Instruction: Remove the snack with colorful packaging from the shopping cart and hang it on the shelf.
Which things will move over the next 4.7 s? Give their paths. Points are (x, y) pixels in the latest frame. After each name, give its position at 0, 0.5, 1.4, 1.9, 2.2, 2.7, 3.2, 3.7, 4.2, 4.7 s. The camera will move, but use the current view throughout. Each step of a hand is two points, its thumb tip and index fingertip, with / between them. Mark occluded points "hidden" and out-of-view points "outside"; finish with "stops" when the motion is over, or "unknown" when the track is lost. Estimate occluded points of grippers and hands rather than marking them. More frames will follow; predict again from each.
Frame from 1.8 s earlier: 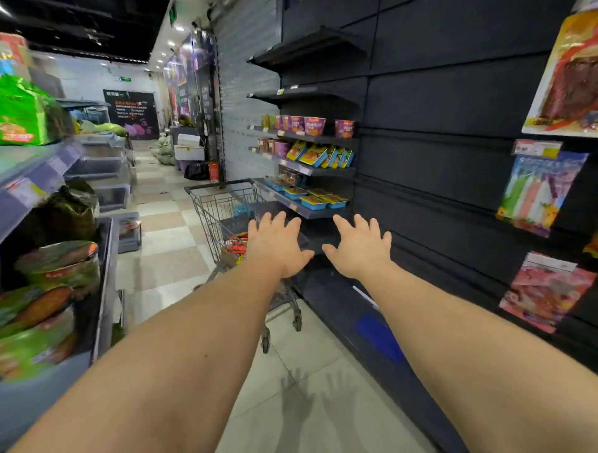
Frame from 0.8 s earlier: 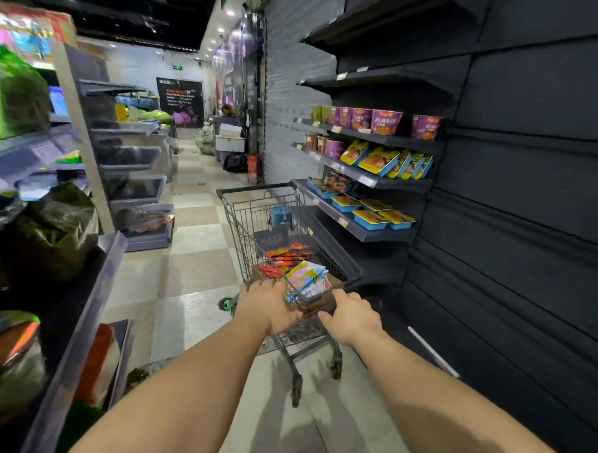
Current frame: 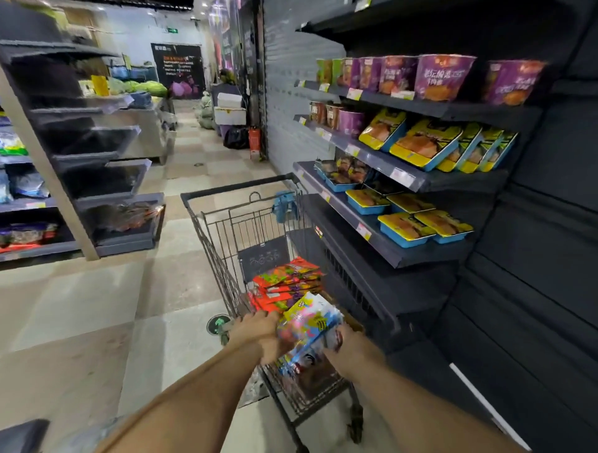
colorful gummy worm bag: (306, 329) (306, 329) (305, 327) (317, 327) (340, 307) outside hidden hidden hidden hidden
colorful gummy worm bag: hidden hidden (304, 303) (296, 313) (322, 290) (526, 419) hidden hidden hidden hidden
left hand: (295, 341)/(277, 319) (284, 311)/(284, 299) (297, 326)/(296, 314) (312, 321)/(305, 325) (333, 302)/(330, 303) outside unknown
right hand: (322, 346)/(338, 332) (322, 317)/(337, 317) (313, 333)/(314, 340) (331, 334)/(331, 334) (357, 305)/(359, 323) outside unknown

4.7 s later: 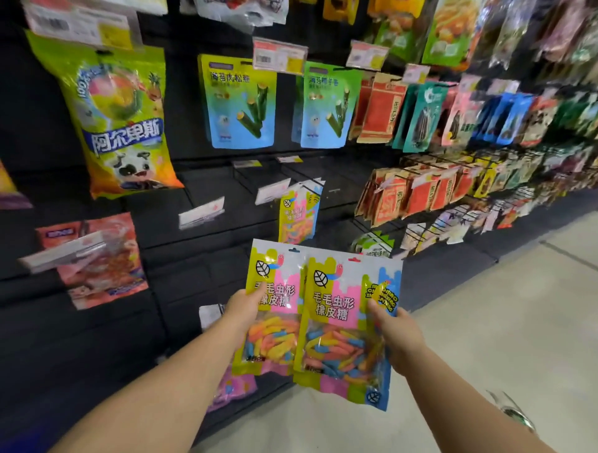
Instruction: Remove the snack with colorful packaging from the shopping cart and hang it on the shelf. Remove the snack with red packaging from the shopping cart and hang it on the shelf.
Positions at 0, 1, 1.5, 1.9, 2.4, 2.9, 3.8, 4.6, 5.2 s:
colorful gummy worm bag: (347, 327) (334, 232) (344, 227) (331, 187) (331, 187) hidden hidden hidden hidden
colorful gummy worm bag: (274, 308) (262, 276) (299, 263) (325, 243) (331, 238) (315, 209) hidden hidden hidden
left hand: (267, 278)/(267, 297) (248, 252)/(240, 270) (283, 240)/(273, 257) (308, 231)/(306, 241) (309, 226)/(300, 240) (294, 249)/(269, 241) unknown
right hand: (364, 302)/(364, 309) (346, 215)/(346, 226) (337, 215)/(340, 228) (337, 218)/(335, 226) (339, 212)/(341, 216) (312, 246)/(312, 235) outside unknown

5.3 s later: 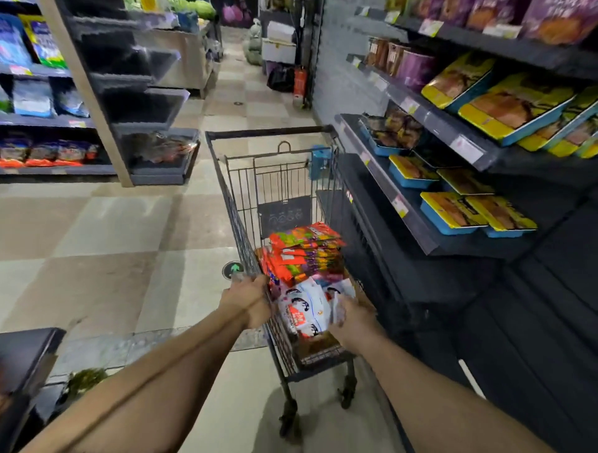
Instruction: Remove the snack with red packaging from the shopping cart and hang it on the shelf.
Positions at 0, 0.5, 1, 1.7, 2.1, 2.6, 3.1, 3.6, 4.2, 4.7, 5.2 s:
red candy bag with clear window: (304, 237) (304, 237) (304, 237) (310, 238) (319, 252) (319, 276) (321, 276) (372, 287) hidden hidden hidden
red candy bag with clear window: hidden hidden hidden (315, 251) (315, 251) (318, 250) (311, 254) (351, 251) outside hidden hidden
left hand: (278, 303)/(266, 283) (294, 273)/(287, 258) (298, 247)/(291, 241) (294, 251)/(304, 235) (312, 244)/(312, 246) (311, 247)/(305, 243) (297, 253)/(300, 249) (348, 245)/(346, 251) outside unknown
right hand: (327, 324)/(338, 302) (341, 281)/(349, 273) (339, 252)/(347, 247) (312, 242)/(321, 254) (318, 250)/(322, 259) (329, 278)/(331, 279) (335, 271)/(336, 278) (386, 283)/(387, 295) unknown

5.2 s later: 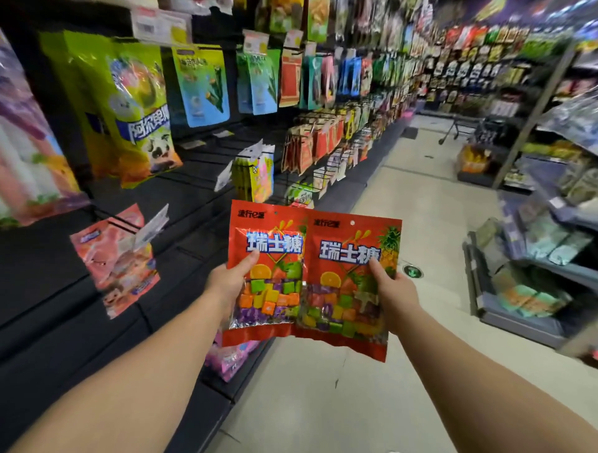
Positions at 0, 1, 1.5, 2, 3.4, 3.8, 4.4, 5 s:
red candy bag with clear window: (348, 283) (380, 160) (358, 144) (350, 135) (337, 112) (337, 112) (337, 112) hidden
red candy bag with clear window: (264, 273) (298, 210) (278, 208) (281, 212) (296, 192) (292, 191) (277, 185) (277, 185)
left hand: (260, 252)/(261, 261) (308, 182)/(302, 192) (287, 179)/(286, 186) (299, 175)/(292, 187) (308, 163)/(305, 167) (305, 161)/(301, 168) (306, 175)/(287, 176) (281, 251)/(256, 262)
right hand: (370, 255)/(369, 265) (365, 174)/(364, 181) (338, 164)/(338, 171) (321, 154)/(320, 161) (313, 150)/(310, 159) (312, 147)/(307, 157) (309, 167)/(306, 167) (282, 246)/(258, 239)

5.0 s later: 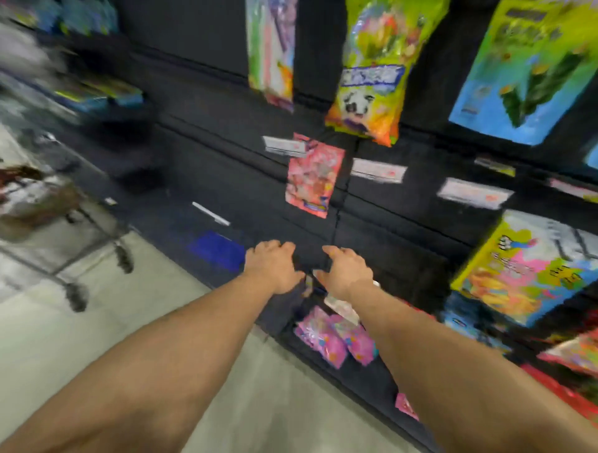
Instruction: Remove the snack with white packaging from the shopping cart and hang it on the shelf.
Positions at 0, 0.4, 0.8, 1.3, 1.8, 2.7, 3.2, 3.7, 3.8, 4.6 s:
red candy bag with barcode label: hidden outside outside outside outside outside (1, 175) (5, 177) (9, 183) (20, 188)
left hand: (306, 271)/(290, 246) (101, 229)/(84, 211) (25, 190)/(2, 183) outside outside outside outside outside outside outside
right hand: (314, 270)/(324, 245) (110, 223)/(124, 201) (33, 181)/(40, 166) outside outside outside/(1, 144) outside/(5, 176) outside/(8, 178) outside/(22, 189) (12, 169)/(24, 176)

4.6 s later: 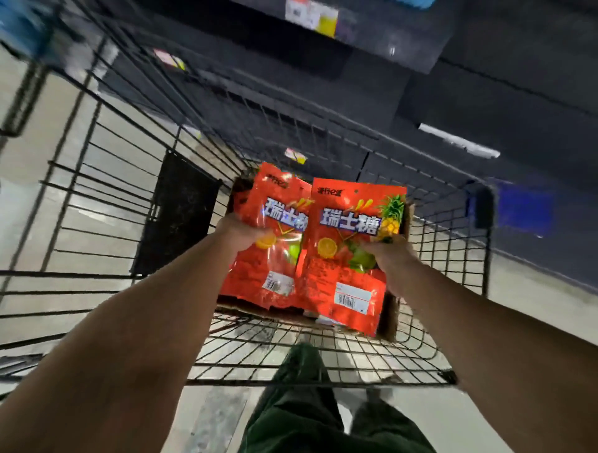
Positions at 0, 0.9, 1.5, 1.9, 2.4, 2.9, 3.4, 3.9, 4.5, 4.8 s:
red candy bag with barcode label: (350, 254) outside outside outside outside outside outside outside outside outside
red candy bag with barcode label: (271, 238) outside outside outside outside outside outside outside outside outside
left hand: (274, 229)/(257, 226) outside outside outside outside outside outside outside outside outside
right hand: (355, 239)/(367, 237) outside outside outside unknown

